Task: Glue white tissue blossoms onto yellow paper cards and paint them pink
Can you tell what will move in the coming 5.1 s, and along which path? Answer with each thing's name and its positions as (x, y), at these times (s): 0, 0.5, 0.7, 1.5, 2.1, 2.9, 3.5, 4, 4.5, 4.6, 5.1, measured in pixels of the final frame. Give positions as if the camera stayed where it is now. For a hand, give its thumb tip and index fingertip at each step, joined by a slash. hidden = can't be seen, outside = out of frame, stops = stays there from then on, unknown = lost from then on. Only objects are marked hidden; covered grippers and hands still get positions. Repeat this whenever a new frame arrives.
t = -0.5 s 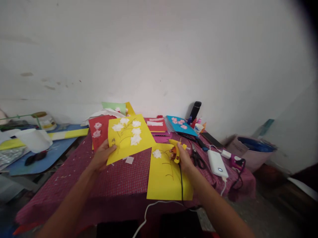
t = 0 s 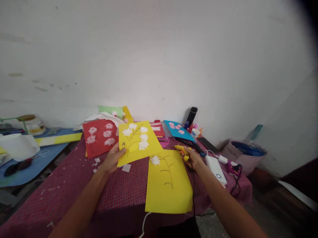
yellow card with several white blossoms: (138, 141) (136, 142) (135, 142) (132, 140) (131, 140) (130, 140) (131, 140) (149, 159) (157, 166) (157, 165) (158, 168)
yellow card with one white blossom: (168, 179) (168, 179) (168, 179) (168, 179) (167, 178) (167, 180) (192, 171) (213, 169) (205, 172) (199, 172) (139, 185)
left hand: (128, 149)/(127, 142) (126, 150)/(126, 143) (126, 150)/(125, 142) (123, 149)/(123, 141) (122, 149)/(122, 141) (121, 149)/(120, 141) (122, 149)/(121, 140) (139, 166)/(139, 157) (148, 176)/(150, 166) (149, 176)/(152, 166) (107, 175)/(120, 175)
right hand: (184, 148)/(181, 147) (184, 148)/(182, 147) (184, 149)/(186, 149) (193, 204)/(196, 208) (186, 195)/(188, 206) (183, 193)/(185, 200) (210, 187)/(212, 196) (237, 197)/(238, 200) (227, 197)/(230, 204) (220, 194)/(221, 200) (163, 193)/(161, 199)

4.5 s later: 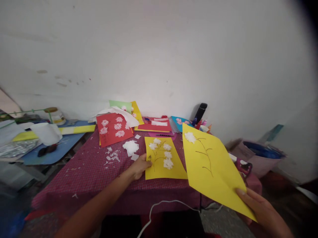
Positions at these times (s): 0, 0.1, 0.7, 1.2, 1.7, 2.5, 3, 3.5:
yellow card with one white blossom: (211, 165) (205, 164) (147, 171) (104, 170) (98, 167) (89, 162) stops
left hand: (154, 166)/(157, 157) (156, 166)/(158, 157) (119, 160)/(130, 162) (90, 168)/(91, 159) unknown
right hand: (232, 190)/(235, 197) (225, 186)/(226, 192) (168, 180)/(166, 185) (128, 187)/(126, 188) (178, 166)/(176, 165) (175, 165)/(172, 167) (182, 182)/(180, 165) (178, 182)/(176, 168)

